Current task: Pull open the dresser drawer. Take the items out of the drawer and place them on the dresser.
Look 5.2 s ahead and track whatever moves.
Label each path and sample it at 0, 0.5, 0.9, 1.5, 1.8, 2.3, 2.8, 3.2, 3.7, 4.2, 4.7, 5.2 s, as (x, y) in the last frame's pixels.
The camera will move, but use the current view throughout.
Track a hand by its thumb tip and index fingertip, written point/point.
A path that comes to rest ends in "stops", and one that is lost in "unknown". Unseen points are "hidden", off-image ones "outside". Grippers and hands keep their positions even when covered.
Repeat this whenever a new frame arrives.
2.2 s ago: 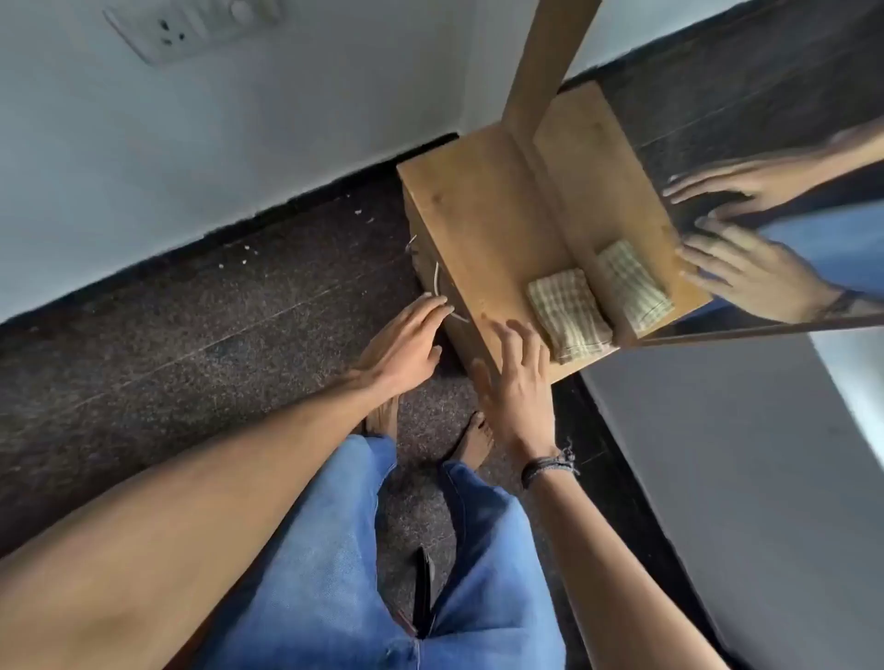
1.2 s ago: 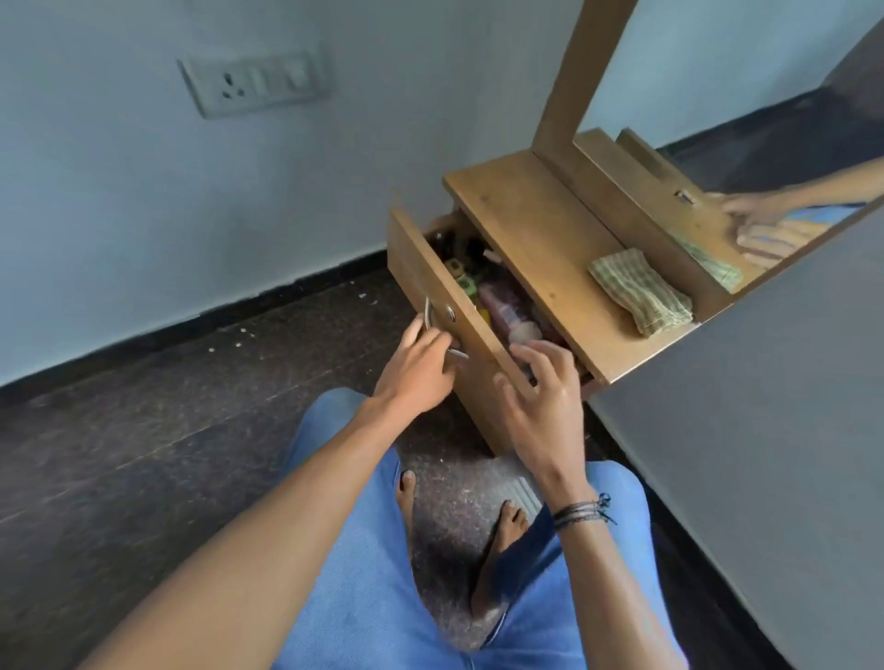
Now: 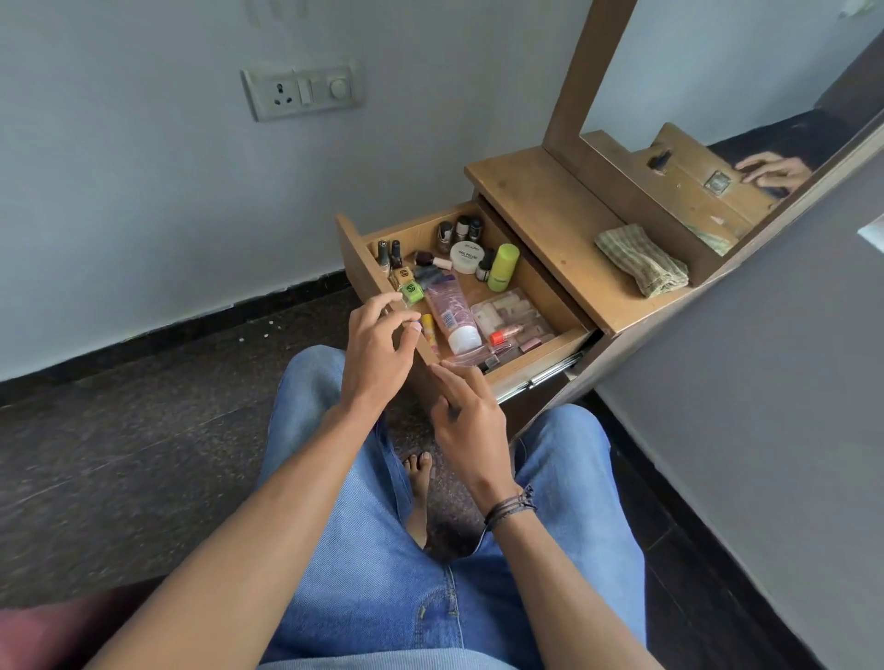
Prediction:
flat patterned makeup palette: (506, 316) (506, 316) (506, 316) (506, 316) (519, 316) (532, 310) (515, 280) (494, 265) (495, 241) (536, 174) stops
left hand: (413, 326)/(418, 318) (446, 323)/(443, 288) (495, 317)/(486, 298) (492, 312)/(483, 301) (499, 311)/(487, 303) (522, 298)/(522, 296) (494, 255)/(490, 249) (457, 238)/(461, 234) (458, 215)/(467, 217) (461, 231)/(459, 209) (440, 257)/(446, 240) (436, 267)/(438, 260)
right hand: (445, 401)/(435, 366) (496, 367)/(489, 357) (538, 370)/(530, 359) (535, 367)/(525, 356) (537, 365)/(529, 354) (535, 363)/(526, 354) (530, 364)/(521, 353) (520, 349)/(526, 329) (485, 283)/(514, 228) (522, 206)/(551, 174) (525, 192)/(557, 176) (529, 187)/(555, 174)

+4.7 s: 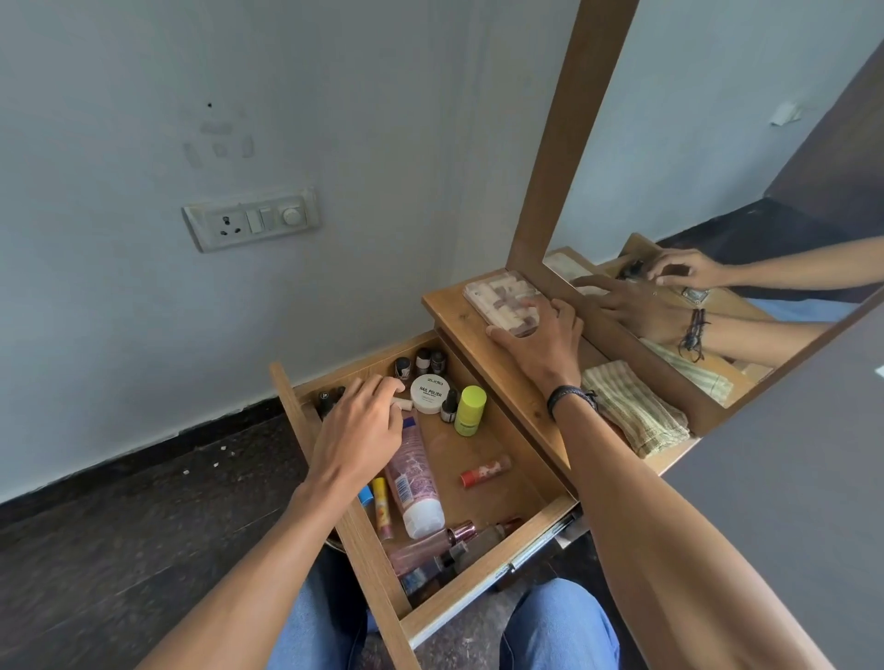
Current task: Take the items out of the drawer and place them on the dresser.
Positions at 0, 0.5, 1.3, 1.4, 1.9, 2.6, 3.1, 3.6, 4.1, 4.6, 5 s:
pink perfume bottle: (427, 548) (427, 548) (427, 548) (427, 548) (427, 548) (424, 550) (423, 552) (415, 553) (400, 553) (400, 550) (392, 528)
left hand: (392, 409)/(399, 388) (387, 422)/(390, 413) (382, 409)/(382, 409) stops
right hand: (489, 327)/(524, 304) (492, 321)/(521, 302) (469, 383)/(474, 373) (448, 425)/(454, 417) (483, 505)/(461, 487) (478, 529)/(450, 513) (458, 516)/(453, 518) (447, 543)/(441, 528) (414, 564)/(415, 538) (411, 566)/(414, 528) (396, 513)/(407, 489)

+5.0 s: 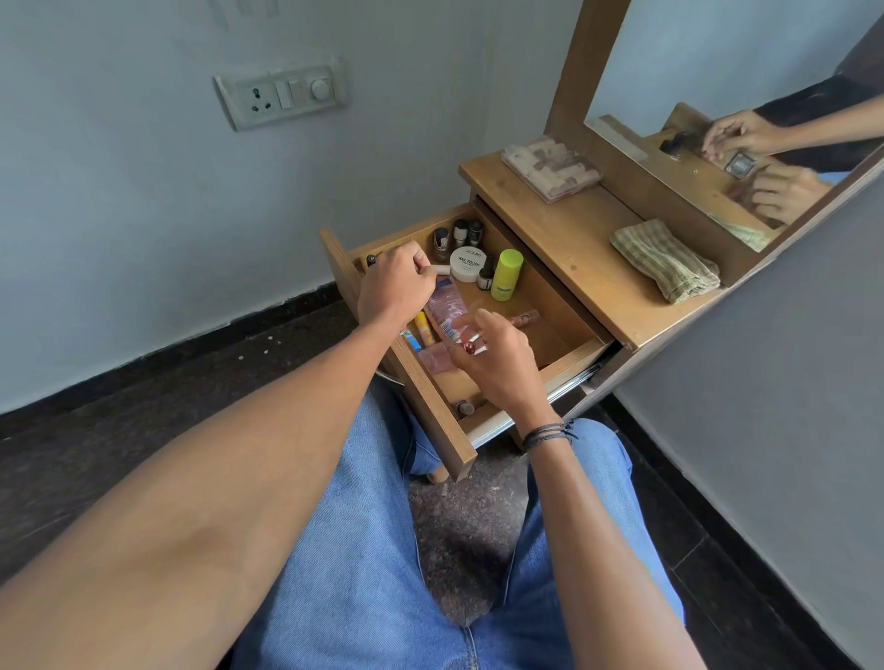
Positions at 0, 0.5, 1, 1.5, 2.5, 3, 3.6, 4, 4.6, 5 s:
pink perfume bottle: (445, 356) (430, 346) (436, 346) (439, 355) (529, 318) (541, 308) (563, 213) (587, 190) (576, 202) (575, 203)
left hand: (424, 264)/(426, 272) (426, 265)/(428, 272) (423, 265)/(426, 273) (424, 264)/(424, 271) (530, 327)/(524, 303) (543, 319)/(533, 292) (565, 229)/(549, 220) (592, 208)/(583, 198) (581, 229)/(565, 209) (442, 277)/(453, 267)
right hand: (446, 347)/(455, 330) (426, 356)/(424, 324) (430, 343)/(433, 339) (428, 354)/(433, 343) (533, 325)/(535, 299) (560, 284)/(562, 267) (603, 238)/(598, 223) (601, 239)/(597, 221) (607, 238)/(604, 223) (554, 248)/(548, 247)

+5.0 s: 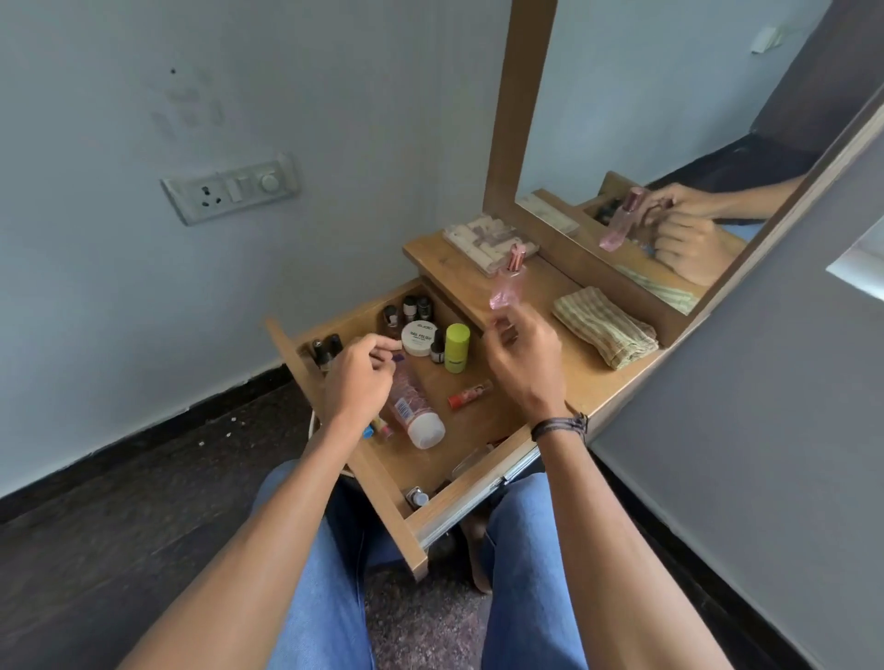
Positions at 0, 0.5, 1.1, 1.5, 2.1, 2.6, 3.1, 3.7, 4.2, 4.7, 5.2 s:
pink lotion tube with white cap: (410, 405) (408, 397) (455, 383) (433, 369) (444, 354) (557, 188) (514, 218) (503, 225) (511, 231) stops
left hand: (389, 359)/(399, 348) (360, 350)/(371, 330) (452, 417)/(459, 362) (444, 384)/(424, 344) (429, 351)/(416, 314) (405, 344)/(392, 310) (398, 347)/(390, 312) (400, 350)/(394, 313) (399, 347)/(393, 313) (393, 349)/(398, 327) (423, 365)/(422, 332)
right hand: (493, 326)/(488, 325) (404, 431)/(424, 385) (443, 370)/(462, 320) (461, 380)/(476, 340) (447, 406)/(473, 353) (548, 254)/(590, 215) (522, 250)/(545, 216) (517, 255)/(529, 234) (558, 313)/(551, 309) (449, 410)/(449, 407) (458, 399)/(460, 399)

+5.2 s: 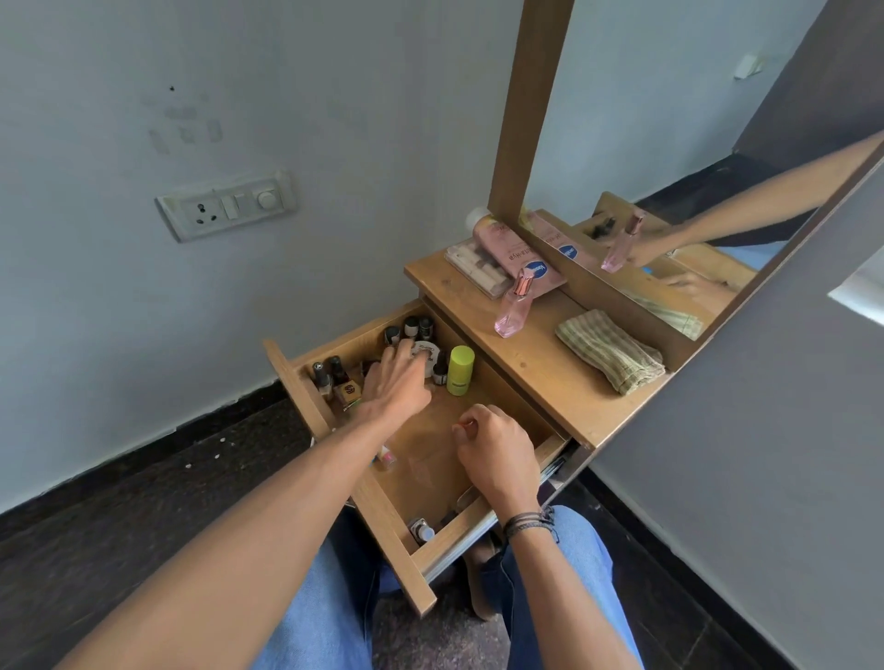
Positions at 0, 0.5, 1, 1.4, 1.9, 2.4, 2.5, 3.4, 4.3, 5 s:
round white jar: (425, 355) (427, 365) (421, 383) (470, 394) (559, 309) (546, 305) (546, 303) (555, 298) stops
lime green bottle: (460, 369) (460, 369) (460, 369) (460, 369) (460, 369) (468, 370) (468, 369) (516, 328) (540, 293) (540, 293)
small dark dropper bottle: (441, 369) (441, 369) (441, 369) (441, 369) (441, 369) hidden hidden hidden (438, 384) (457, 382)
left hand: (423, 387)/(421, 352) (425, 386)/(413, 344) (442, 398)/(413, 370) (449, 381)/(434, 362) (436, 388)/(428, 361) (476, 382)/(461, 347) (473, 381)/(463, 349) (509, 338)/(490, 300) (447, 387)/(446, 369) (413, 402)/(424, 378)
right hand: (460, 423)/(462, 424) (457, 423)/(461, 426) (452, 420)/(457, 384) (480, 411)/(487, 388) (570, 330)/(571, 306) (554, 319)/(558, 305) (556, 316)/(563, 302) (502, 351)/(520, 335) (546, 328)/(539, 323) (453, 389)/(454, 394)

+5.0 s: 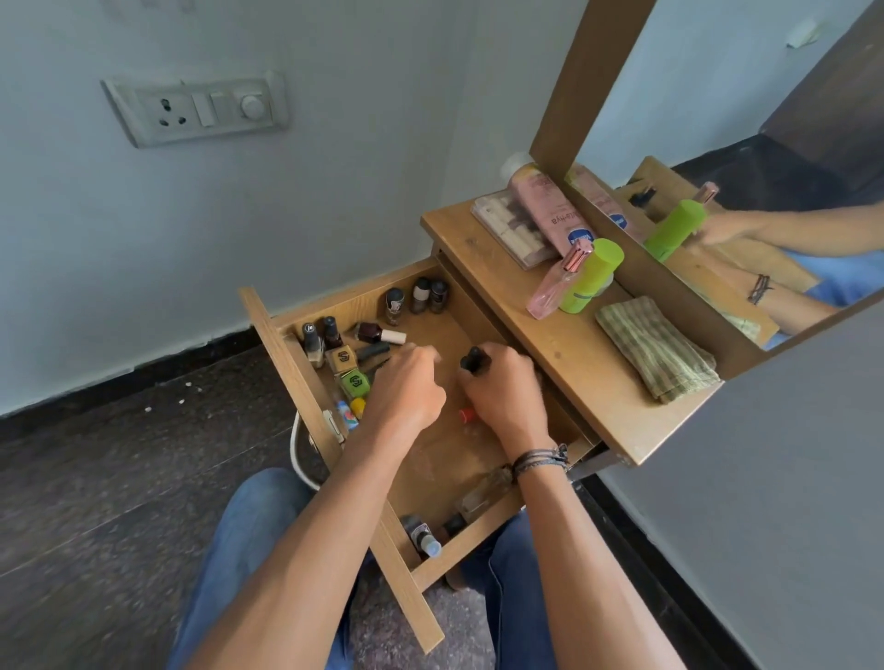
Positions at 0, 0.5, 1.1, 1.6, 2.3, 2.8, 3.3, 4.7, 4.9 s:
small dark dropper bottle: (474, 363) (516, 397) (602, 325) (584, 307) stops
red lip balm tube: (468, 413) (475, 383) (485, 340) (495, 278) (523, 259) (526, 271) hidden hidden hidden
clear bottle with dark red cap: (486, 493) (486, 493) (486, 493) (486, 493) (486, 493) (486, 493) (486, 493) (462, 453) (498, 400)
left hand: (419, 381)/(433, 353) (465, 412)/(473, 392) (498, 341)/(475, 338) (492, 280)/(490, 258) (527, 279)/(525, 261) (520, 289)/(535, 269) (421, 340)/(441, 318) (384, 419)/(391, 391) (381, 418)/(392, 394)
right hand: (467, 371)/(469, 377) (508, 400)/(514, 387) (582, 328)/(590, 320) (570, 315)/(589, 305) (563, 319)/(592, 305) (562, 319)/(589, 309) (567, 332)/(587, 313) (457, 455)/(467, 437) (492, 394)/(509, 387)

